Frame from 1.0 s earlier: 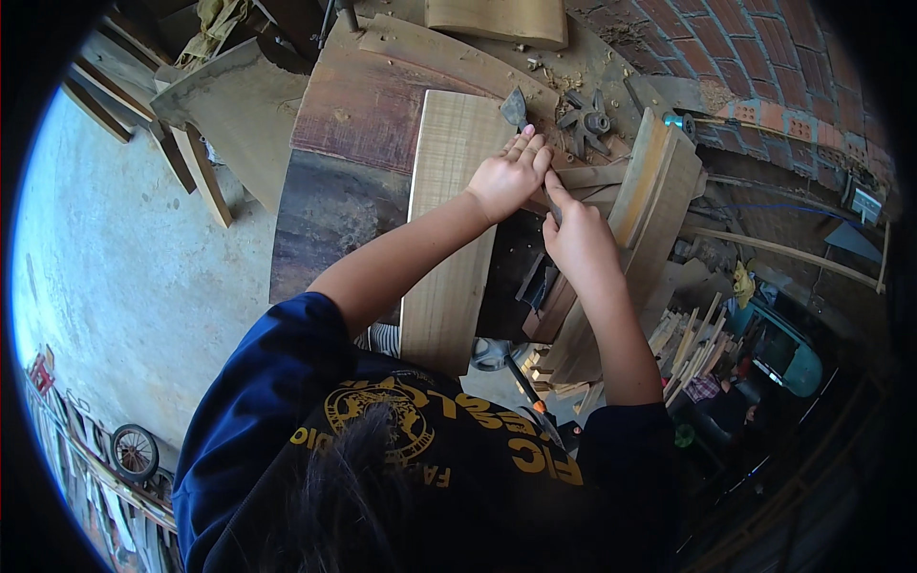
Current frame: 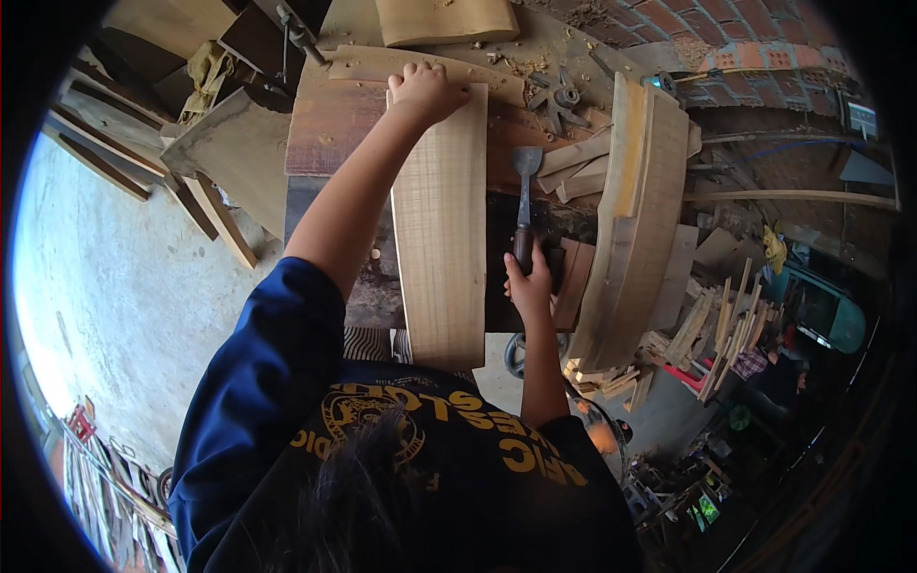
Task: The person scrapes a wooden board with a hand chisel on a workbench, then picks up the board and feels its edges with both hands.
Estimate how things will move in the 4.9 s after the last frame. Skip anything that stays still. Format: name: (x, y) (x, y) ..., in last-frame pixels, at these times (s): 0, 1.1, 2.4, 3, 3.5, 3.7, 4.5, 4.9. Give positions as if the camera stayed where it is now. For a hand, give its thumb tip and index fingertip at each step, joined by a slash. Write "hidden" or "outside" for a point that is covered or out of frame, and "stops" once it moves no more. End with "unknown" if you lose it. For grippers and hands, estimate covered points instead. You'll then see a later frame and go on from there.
curved wide wooden board: (440, 222) (221, 327) (229, 382) (232, 452) (232, 478) (234, 479) (236, 487) (246, 482)
wide-blade chisel with dark handle: (524, 212) (498, 263) stops
left hand: (468, 97)/(442, 77) (95, 444)/(107, 440) (135, 374)/(150, 337) (140, 410)/(158, 373) (142, 424)/(163, 385) (140, 422)/(161, 384) (152, 443)/(169, 400) (154, 427)/(159, 381)
right hand: (509, 258)/(530, 235) (343, 267)/(346, 253) (270, 310)/(266, 275) (160, 406)/(128, 414) (160, 411)/(129, 421) (156, 406)/(127, 418) (166, 420)/(136, 432) (180, 435)/(153, 436)

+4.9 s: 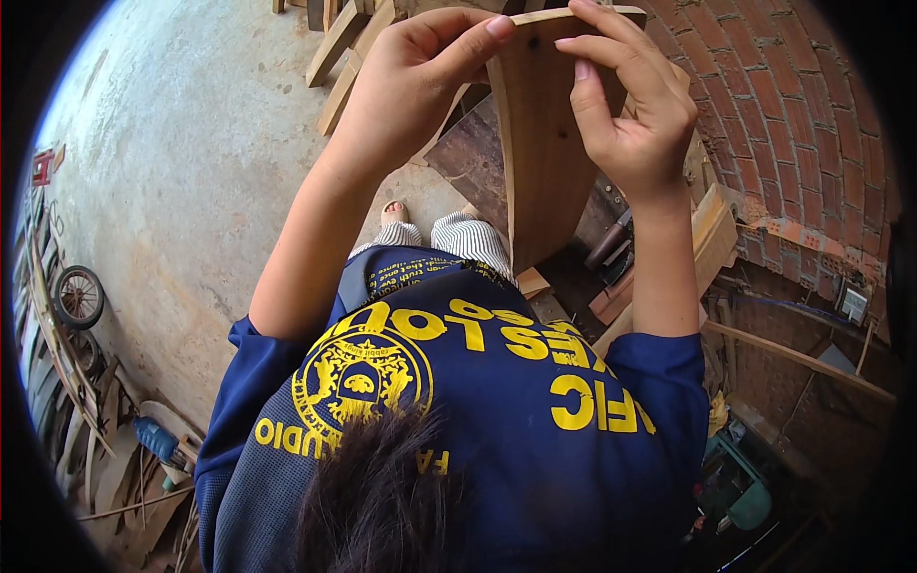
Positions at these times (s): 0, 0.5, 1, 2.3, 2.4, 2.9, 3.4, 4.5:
curved wide wooden board: (546, 146) (576, 125) (643, 162) (623, 179) (641, 187) (643, 199) (662, 231) (660, 196)
left hand: (492, 27)/(503, 30) (521, 49)/(523, 35) (538, 91)/(538, 48) (629, 32)/(635, 52) (668, 64)/(665, 58) (666, 147)/(670, 149) (738, 188)/(729, 158) (671, 164)/(644, 126)
right hand: (586, 60)/(579, 30) (552, 105)/(570, 61) (574, 123)/(593, 99) (589, 258)/(593, 257) (592, 269)/(600, 273) (579, 254)/(588, 259) (648, 235)/(627, 223) (661, 189)/(642, 197)

